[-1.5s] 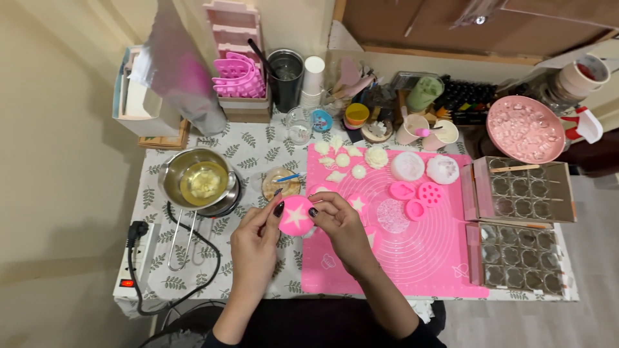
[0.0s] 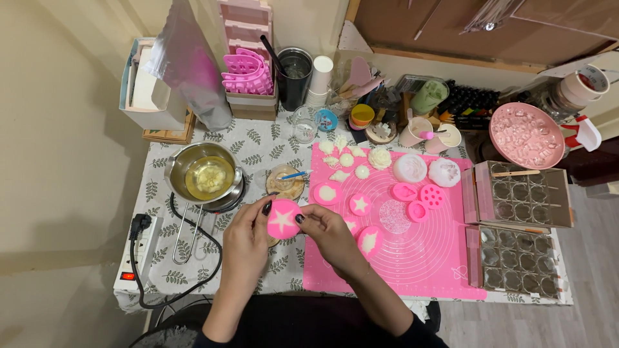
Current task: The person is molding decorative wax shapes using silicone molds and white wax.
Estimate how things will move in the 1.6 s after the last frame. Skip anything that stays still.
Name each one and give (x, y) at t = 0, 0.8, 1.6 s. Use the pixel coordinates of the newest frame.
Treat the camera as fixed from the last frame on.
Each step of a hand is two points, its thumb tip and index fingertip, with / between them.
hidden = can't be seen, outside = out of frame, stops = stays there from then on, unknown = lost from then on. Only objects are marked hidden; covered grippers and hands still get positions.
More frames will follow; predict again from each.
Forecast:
pink silicone starfish mold with white wax: (282, 219) (291, 216) (295, 223)
left hand: (264, 214)/(271, 198) (276, 211)/(279, 199) (279, 216)/(283, 206)

